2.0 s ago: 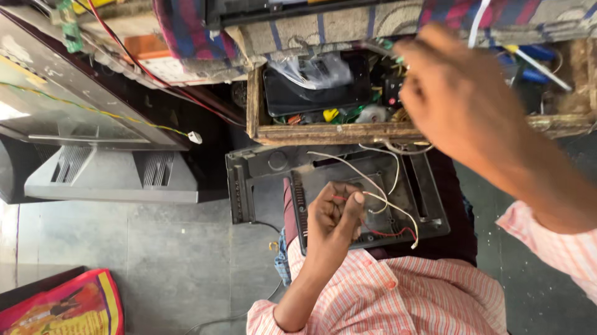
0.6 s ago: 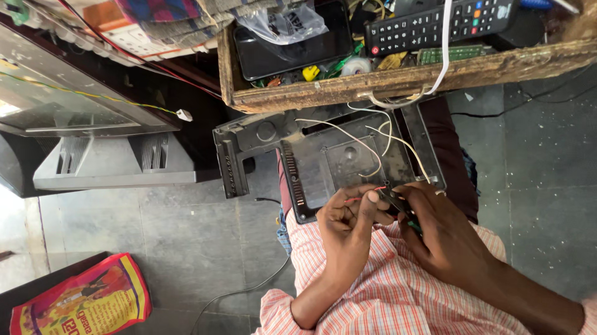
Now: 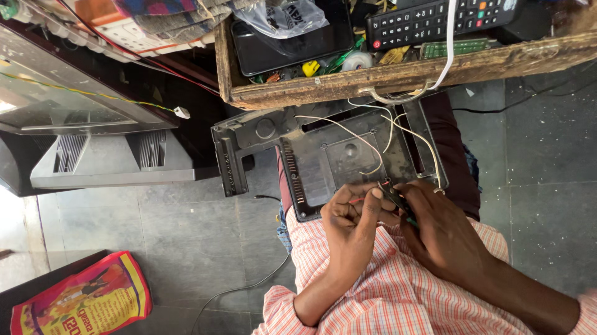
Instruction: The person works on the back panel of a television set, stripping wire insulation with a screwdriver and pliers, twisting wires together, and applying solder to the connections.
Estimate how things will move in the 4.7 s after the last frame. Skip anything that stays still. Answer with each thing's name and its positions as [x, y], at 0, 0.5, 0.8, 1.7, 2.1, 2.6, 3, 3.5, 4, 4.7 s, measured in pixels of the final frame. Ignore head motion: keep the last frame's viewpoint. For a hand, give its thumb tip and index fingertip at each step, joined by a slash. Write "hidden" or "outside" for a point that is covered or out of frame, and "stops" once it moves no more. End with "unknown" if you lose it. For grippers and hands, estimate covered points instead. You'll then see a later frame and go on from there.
green-handled wire stripper pliers: [401, 207] [410, 220] [411, 221] [410, 212] [411, 212] [418, 222] [431, 209] [414, 168] [458, 233] [433, 206]
red and white wire lead with connector: [420, 156] [422, 159] [413, 165] [401, 164] [404, 164] [406, 173] [402, 170] [392, 174] [399, 205] [398, 224]
left hand: [377, 193]/[381, 190] [404, 203]/[371, 221] [402, 203]/[368, 225] [382, 204]/[381, 199] [383, 203]/[382, 208] [418, 217]/[406, 217] [412, 217]/[397, 224] [377, 187]/[380, 207] [402, 183]/[407, 183] [404, 200]/[407, 198]
right hand: [404, 221]/[400, 190] [407, 233]/[404, 207] [410, 229]/[405, 201] [415, 229]/[404, 182] [427, 224]/[411, 189] [413, 234]/[410, 210] [421, 218]/[420, 198] [396, 167]/[408, 159] [424, 227]/[428, 213] [440, 221]/[434, 189]

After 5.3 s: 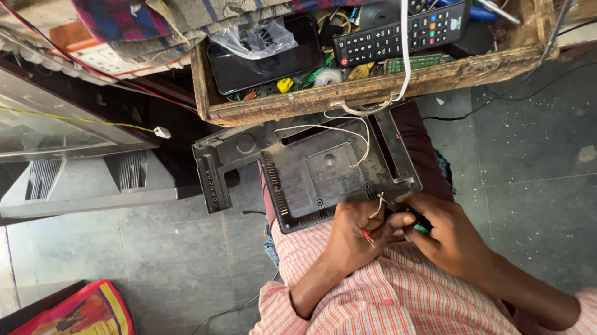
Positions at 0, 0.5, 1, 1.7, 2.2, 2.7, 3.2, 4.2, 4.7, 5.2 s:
green-handled wire stripper pliers: [412, 218] [417, 205] [408, 198] [397, 209] [402, 214] [378, 163] [365, 129] [393, 152] [392, 180] [389, 184]
red and white wire lead with connector: [373, 221] [389, 215] [373, 203] [369, 204] [370, 207] [345, 200] [335, 192] [335, 182] stops
pair of white speaker wires: [358, 133] [358, 133] [358, 133] [358, 133] [358, 133] [358, 133] [353, 130] [345, 134] [350, 136] [350, 133]
left hand: [407, 215]/[383, 230] [392, 219]/[378, 208] [370, 185]/[373, 194] [372, 187]/[373, 186] [390, 196]/[367, 225] [346, 195]/[327, 184] [340, 195]/[316, 154] [355, 177]/[356, 175] [350, 196]/[356, 191] [350, 197]/[355, 196]
right hand: [412, 219]/[406, 200] [391, 207]/[399, 193] [400, 200]/[400, 182] [394, 210]/[394, 192] [397, 218]/[392, 193] [382, 175]/[378, 156] [371, 137]/[371, 113] [369, 173]/[376, 164] [366, 194]/[373, 180] [366, 203]/[373, 185]

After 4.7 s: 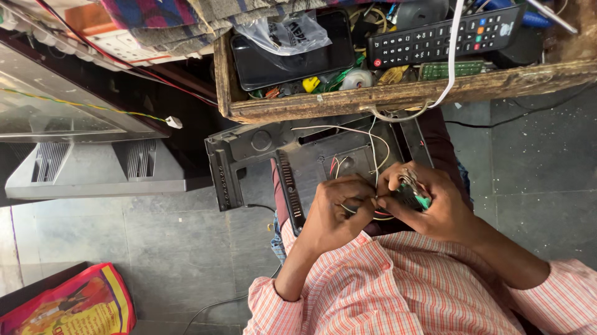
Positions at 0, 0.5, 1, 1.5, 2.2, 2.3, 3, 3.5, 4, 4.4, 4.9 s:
green-handled wire stripper pliers: [413, 191] [409, 194] [415, 211] [427, 195] [406, 186] [406, 186] [407, 193] [419, 184] [412, 185] [408, 188] [404, 187]
left hand: [367, 204]/[374, 199] [367, 205]/[372, 204] [370, 184]/[376, 192] [379, 181]/[380, 180] [381, 183]/[380, 180] [381, 183]/[380, 181] [397, 181]/[365, 196] [384, 197]/[376, 187] [378, 171]/[387, 179] [379, 172]/[382, 183] [386, 175]/[378, 187]
right hand: [383, 203]/[392, 189] [382, 211]/[392, 194] [385, 217]/[394, 202] [392, 204]/[404, 191] [405, 192]/[405, 171] [405, 191]/[406, 172] [409, 209]/[402, 171] [397, 188]/[401, 178] [410, 193]/[408, 169] [404, 196]/[406, 167] [407, 197]/[409, 174]

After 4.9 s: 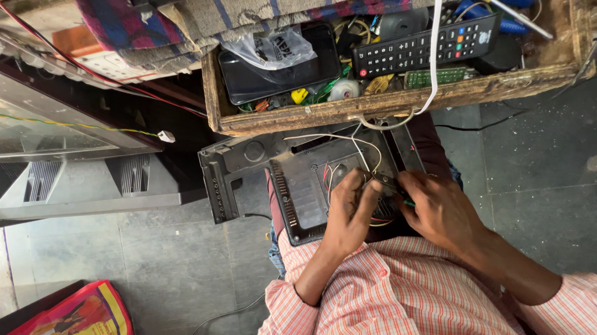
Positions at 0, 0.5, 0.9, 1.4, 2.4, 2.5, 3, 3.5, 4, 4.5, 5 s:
green-handled wire stripper pliers: [397, 193] [398, 198] [402, 205] [398, 201] [390, 199] [390, 199] [397, 201] [411, 179] [378, 105] [385, 83] [386, 70]
pair of white speaker wires: [364, 146] [371, 147] [373, 148] [370, 148] [366, 147] [366, 148] [367, 147] [369, 148] [371, 148] [366, 146] [353, 151]
left hand: [379, 182]/[371, 194] [379, 184]/[376, 192] [385, 197]/[358, 208] [385, 185]/[353, 204] [363, 183]/[363, 197] [364, 184]/[364, 196] [376, 186]/[364, 201] [374, 182]/[348, 205] [360, 180]/[348, 197] [339, 171]/[355, 190] [359, 194]/[367, 201]
right hand: [401, 203]/[401, 180] [392, 207]/[394, 199] [395, 213]/[395, 202] [387, 208]/[385, 197] [385, 209]/[389, 188] [385, 209]/[390, 188] [392, 205]/[392, 185] [401, 186]/[409, 186] [370, 119]/[350, 60] [364, 105]/[367, 58] [368, 196]/[359, 182]

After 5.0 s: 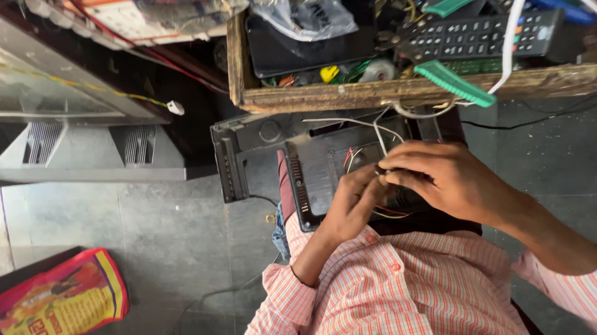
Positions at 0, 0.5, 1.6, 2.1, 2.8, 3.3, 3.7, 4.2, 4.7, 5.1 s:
red and white wire lead with connector: [375, 205] [375, 205] [388, 197] [390, 197] [391, 200] [392, 201] [390, 198] [381, 198] [360, 203] [348, 209]
pair of white speaker wires: [381, 133] [381, 136] [393, 131] [390, 128] [390, 129] [388, 128] [389, 130] [383, 129] [377, 123] [367, 125]
left hand: [382, 179]/[388, 187] [352, 169]/[338, 153] [391, 178]/[390, 174] [390, 172]/[387, 169] [387, 173]/[386, 171] [388, 173]/[388, 172] [372, 168]/[378, 166] [367, 167]/[376, 161] [340, 178]/[344, 177] [331, 205]/[326, 187]
right hand: [394, 182]/[386, 166] [413, 180]/[409, 174] [409, 169]/[401, 166] [406, 173]/[395, 170] [409, 180]/[405, 164] [405, 182]/[397, 173] [404, 176]/[394, 165] [394, 167]/[389, 155] [385, 164]/[375, 150] [365, 172]/[364, 165]

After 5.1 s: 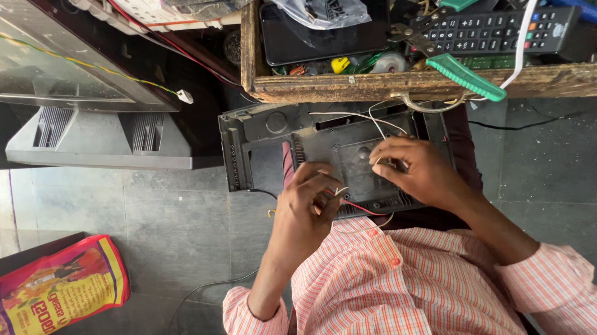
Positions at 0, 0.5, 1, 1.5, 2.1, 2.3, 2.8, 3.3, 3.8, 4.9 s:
red and white wire lead with connector: [354, 207] [359, 198] [368, 199] [371, 200] [378, 204] [380, 205] [382, 205] [384, 207] [381, 206] [371, 207]
pair of white speaker wires: [379, 124] [394, 119] [394, 122] [394, 123] [397, 123] [395, 123] [394, 122] [393, 122] stops
left hand: [340, 199]/[337, 181] [347, 180]/[336, 171] [354, 181]/[342, 166] [363, 176]/[358, 168] [375, 159]/[379, 159] [386, 162]/[387, 160] [391, 161]/[393, 159] [395, 162]/[390, 161] [388, 160]/[384, 159] [383, 162]/[381, 162]
right hand: [375, 170]/[374, 163] [399, 163]/[395, 152] [398, 165]/[394, 156] [395, 168]/[389, 158] [399, 176]/[393, 167] [400, 178]/[394, 170] [402, 170]/[394, 170] [398, 170]/[388, 166] [401, 161]/[400, 141] [400, 164]/[391, 154]

